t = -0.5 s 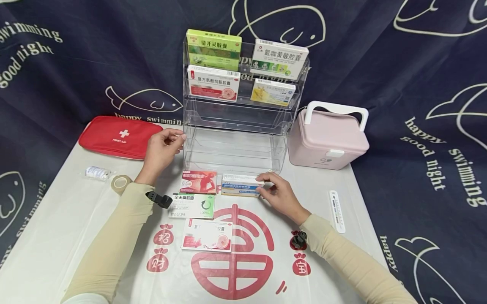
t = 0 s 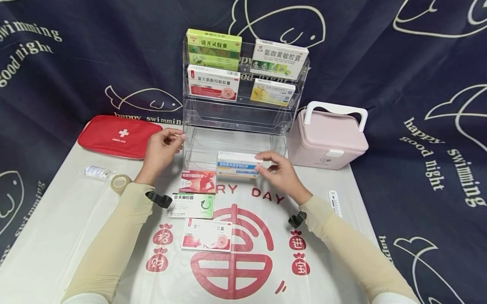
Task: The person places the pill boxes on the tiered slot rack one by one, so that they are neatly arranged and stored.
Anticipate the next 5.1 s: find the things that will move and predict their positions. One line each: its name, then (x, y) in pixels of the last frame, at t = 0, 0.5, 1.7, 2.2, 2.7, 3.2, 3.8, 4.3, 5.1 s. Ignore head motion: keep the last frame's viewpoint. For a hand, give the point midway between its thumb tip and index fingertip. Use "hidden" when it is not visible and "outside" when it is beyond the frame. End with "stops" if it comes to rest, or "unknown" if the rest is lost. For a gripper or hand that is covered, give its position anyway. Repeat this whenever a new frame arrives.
blue, white and yellow pill box: (239, 165) (228, 113) (211, 112) stops
right hand: (261, 164) (252, 112) (231, 106) (229, 109) (230, 107) (232, 125) (231, 122) (234, 196) (230, 229)

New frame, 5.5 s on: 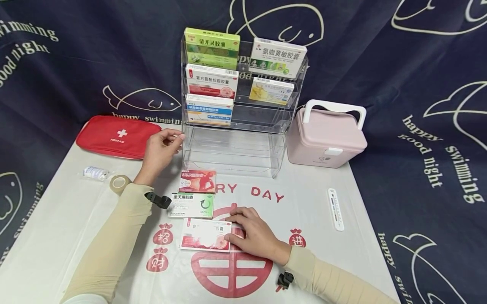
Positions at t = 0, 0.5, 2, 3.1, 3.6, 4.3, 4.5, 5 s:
white and red pill box: (206, 235) (217, 222) (219, 222) (268, 103) (265, 111) (264, 114) stops
right hand: (229, 230) (238, 223) (241, 226) (293, 100) (288, 105) (285, 109) (287, 110) (287, 113)

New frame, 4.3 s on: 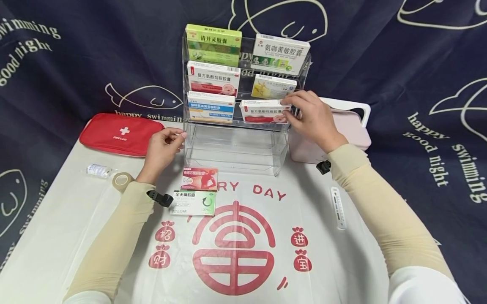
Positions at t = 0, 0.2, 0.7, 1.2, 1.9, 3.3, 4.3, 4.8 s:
white and green pill box: (193, 203) (193, 203) (193, 203) (193, 203) (193, 203) (193, 204) (204, 209) (206, 205)
right hand: (288, 106) (289, 107) (289, 111) (292, 113) (263, 151) (215, 202) (223, 205) (225, 201)

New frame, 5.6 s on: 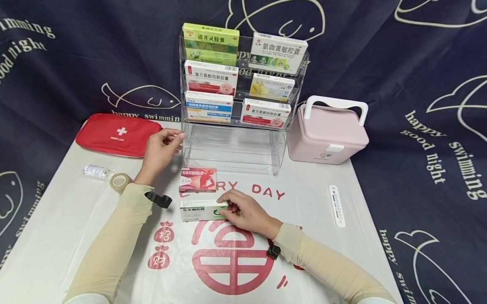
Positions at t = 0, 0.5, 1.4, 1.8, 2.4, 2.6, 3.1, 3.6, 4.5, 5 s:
white and green pill box: (203, 210) (211, 180) (212, 128) (208, 136) stops
small red pill box: (198, 180) (198, 180) (198, 180) (198, 180) (198, 180) (198, 180) (196, 179) (198, 193) (201, 193) (204, 183)
right hand: (223, 209) (233, 179) (232, 126) (227, 133) (225, 136) (224, 137) (212, 190) (215, 196) (218, 187) (221, 182)

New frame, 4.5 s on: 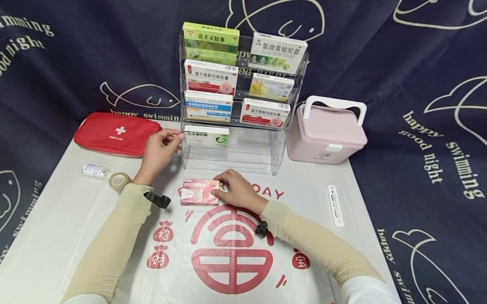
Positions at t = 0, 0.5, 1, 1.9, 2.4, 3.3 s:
small red pill box: (201, 192) (205, 182) (205, 182) (216, 174) (257, 137) (263, 131)
right hand: (217, 187) (220, 182) (219, 183) (234, 172) (276, 137) (280, 129)

